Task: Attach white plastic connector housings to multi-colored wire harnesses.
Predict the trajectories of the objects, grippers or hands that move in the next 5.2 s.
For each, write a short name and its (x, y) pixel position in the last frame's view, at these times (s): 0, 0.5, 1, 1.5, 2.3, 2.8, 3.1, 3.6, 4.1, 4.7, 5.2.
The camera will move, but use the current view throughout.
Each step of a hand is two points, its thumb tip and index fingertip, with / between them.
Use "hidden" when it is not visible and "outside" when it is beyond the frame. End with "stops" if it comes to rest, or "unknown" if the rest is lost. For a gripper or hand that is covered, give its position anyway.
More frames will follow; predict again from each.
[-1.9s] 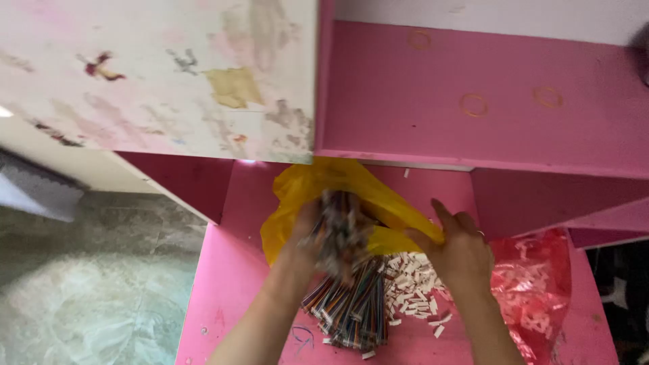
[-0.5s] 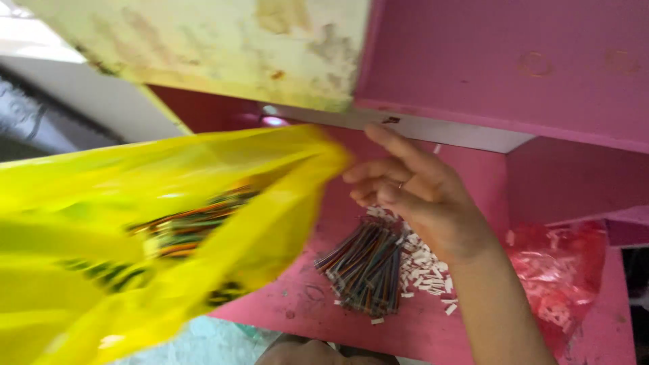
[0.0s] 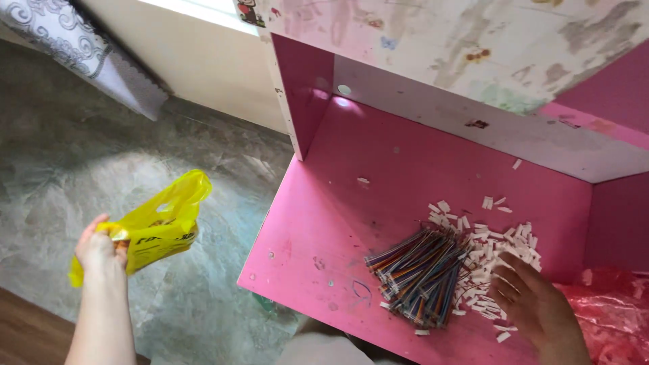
yellow plastic bag: (152, 228) (280, 289) stops
red plastic bag: (608, 314) (608, 314) (608, 314) (608, 314) (608, 314) (608, 314) (608, 314) (608, 314) (608, 314) (608, 314) (571, 295)
multi-colored wire harness: hidden hidden hidden hidden hidden hidden (406, 261) (459, 250) (462, 262) (417, 287) hidden
left hand: (106, 230)/(102, 215) (159, 259)/(159, 257) (320, 235)/(315, 218) (383, 185)/(375, 165) (380, 290)/(367, 278) (403, 279)/(387, 259) (402, 268)/(390, 266) (450, 256)/(447, 244) (485, 317)/(482, 300) (414, 294)/(407, 304) (479, 276)/(471, 272)
right hand: (521, 265)/(505, 259) (537, 318)/(524, 312) (499, 345)/(494, 342) (418, 358)/(431, 326) (495, 248)/(497, 243) (576, 246)/(574, 256) (525, 259)/(518, 255) (497, 270)/(482, 270) (477, 317)/(469, 317) (516, 277)/(496, 286) (633, 340)/(622, 334)

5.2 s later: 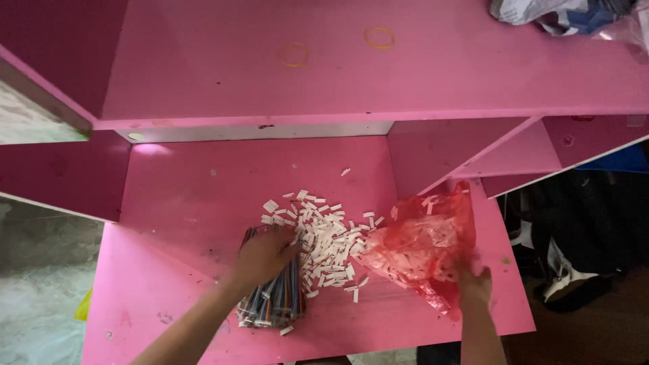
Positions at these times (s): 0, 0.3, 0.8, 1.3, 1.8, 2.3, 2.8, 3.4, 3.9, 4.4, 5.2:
red plastic bag: (424, 243) (428, 233) (417, 237) (359, 226) (359, 208) (371, 203) (415, 218) (382, 174) (383, 174) (339, 172) (307, 174)
left hand: (292, 250)/(292, 248) (396, 210)/(393, 179) (353, 217)/(346, 207) (354, 182)/(357, 177) (305, 146)/(302, 155) (340, 164)/(337, 168) (362, 273)/(371, 180) (321, 178)/(314, 185) (312, 186)/(305, 178) (253, 199)/(248, 183) (242, 201)/(241, 183)
right hand: (481, 271)/(479, 268) (451, 263)/(453, 249) (445, 271)/(447, 260) (415, 276)/(433, 250) (431, 229)/(450, 217) (430, 222)/(463, 189) (447, 214)/(445, 208) (439, 213)/(448, 208) (459, 204)/(471, 197) (444, 197)/(454, 176) (431, 199)/(438, 182)

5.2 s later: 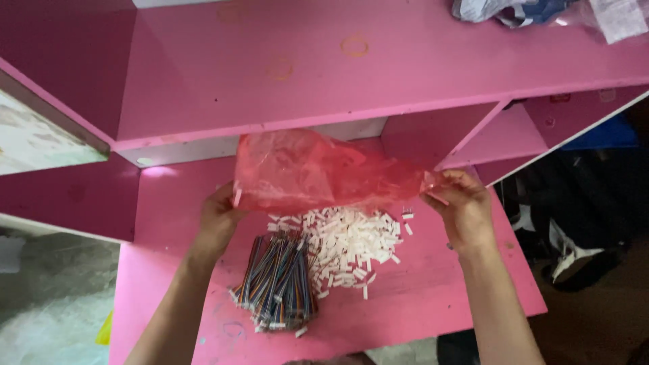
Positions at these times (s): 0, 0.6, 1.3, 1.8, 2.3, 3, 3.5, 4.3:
red plastic bag: (319, 172) (418, 250) (445, 189) stops
multi-colored wire harness: hidden hidden hidden hidden hidden (287, 256) (281, 260) (270, 322)
handful of white connector housings: hidden hidden hidden hidden hidden (332, 304) (320, 320) (323, 293)
left hand: (259, 204)/(257, 187) (414, 301)/(424, 279) (293, 296)/(290, 284) (272, 284)/(250, 270) (271, 288)/(258, 272) (282, 276)/(284, 276) (285, 284)/(295, 281) (292, 290)/(290, 299)
right hand: (437, 188)/(442, 172) (437, 269)/(448, 252) (462, 155)/(470, 145) (404, 216)/(412, 200) (397, 227)/(391, 214) (314, 286)/(305, 283) (295, 302)/(294, 308) (301, 268)/(298, 278)

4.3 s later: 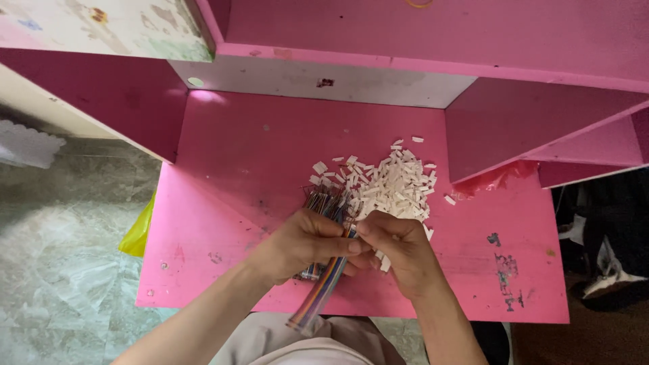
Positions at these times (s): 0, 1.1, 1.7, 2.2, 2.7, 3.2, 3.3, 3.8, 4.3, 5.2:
multi-colored wire harness: (324, 279) (318, 282) (319, 287) (310, 278) (309, 275) (303, 265) (299, 270) (307, 273) (299, 267) (294, 258)
handful of white connector housings: (383, 261) (378, 266) (376, 271) (376, 268) (372, 273) (372, 258) (373, 255) (368, 269) (391, 278) (400, 279)
left hand: (360, 250)/(355, 259) (351, 249)/(361, 254) (350, 256)/(363, 255) (346, 243)/(355, 251) (344, 241)/(354, 253) (331, 239)/(341, 244) (329, 246)/(338, 249) (340, 254)/(350, 259) (341, 265)/(346, 271) (344, 257)/(348, 259)
right hand: (362, 230)/(356, 240) (362, 230)/(361, 240) (363, 233)/(359, 242) (364, 226)/(354, 226) (363, 228)/(356, 243) (376, 237)/(350, 216) (371, 238)/(353, 220) (356, 235)/(349, 232) (369, 256)/(357, 250) (369, 254)/(360, 239)

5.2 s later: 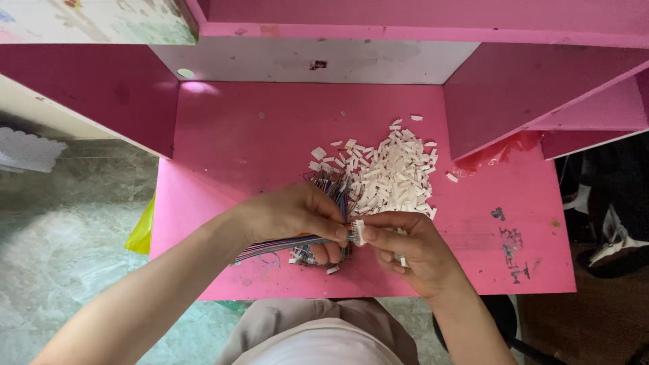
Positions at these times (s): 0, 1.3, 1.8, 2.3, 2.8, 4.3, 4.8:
multi-colored wire harness: (292, 243) (310, 239) (316, 223) (316, 224) (307, 219) (291, 223) (226, 218)
handful of white connector housings: (401, 258) (383, 249) (389, 249) (380, 253) (385, 253) (365, 255) (384, 240)
white plastic connector housing: (360, 232) (353, 230) (359, 222) (351, 222) (359, 217) (343, 221) (308, 211)
left hand: (342, 239)/(347, 241) (335, 236)/(336, 252) (339, 229)/(340, 244) (336, 226)/(337, 240) (341, 225)/(339, 213) (336, 223)/(335, 227) (277, 214)/(273, 210)
right hand: (368, 235)/(358, 221) (357, 241)/(354, 228) (362, 228)/(362, 218) (355, 228)/(352, 219) (363, 219)/(358, 211) (347, 224)/(342, 217) (379, 207)/(367, 209)

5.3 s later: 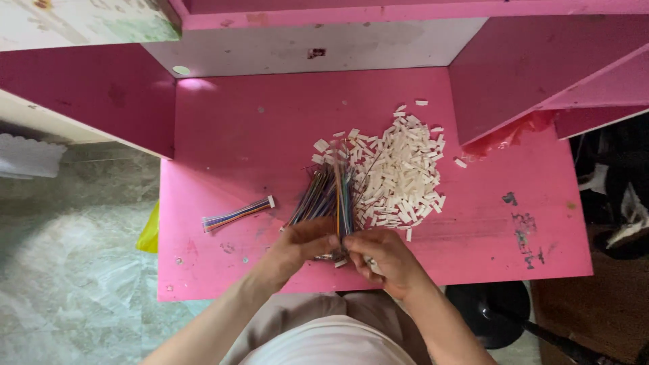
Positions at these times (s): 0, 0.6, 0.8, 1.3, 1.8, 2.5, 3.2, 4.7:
multi-colored wire harness: (342, 198) (341, 201) (349, 194) (355, 201) (362, 225) (353, 274) (325, 259) (310, 246)
handful of white connector housings: (373, 266) (397, 266) (401, 265) hidden hidden (426, 245) (409, 252) (425, 260)
left hand: (336, 242)/(337, 235) (349, 213)/(360, 207) (368, 232)/(372, 237) (359, 200)/(369, 200) (353, 170)/(365, 169) (393, 232)/(401, 239) (365, 234)/(374, 236) (364, 246)/(367, 253)
right hand: (348, 242)/(347, 252) (371, 250)/(369, 256) (376, 246)/(376, 257) (376, 254)/(375, 261) (377, 276)/(368, 283) (399, 215)/(394, 216) (402, 234)/(392, 223) (397, 244)/(386, 227)

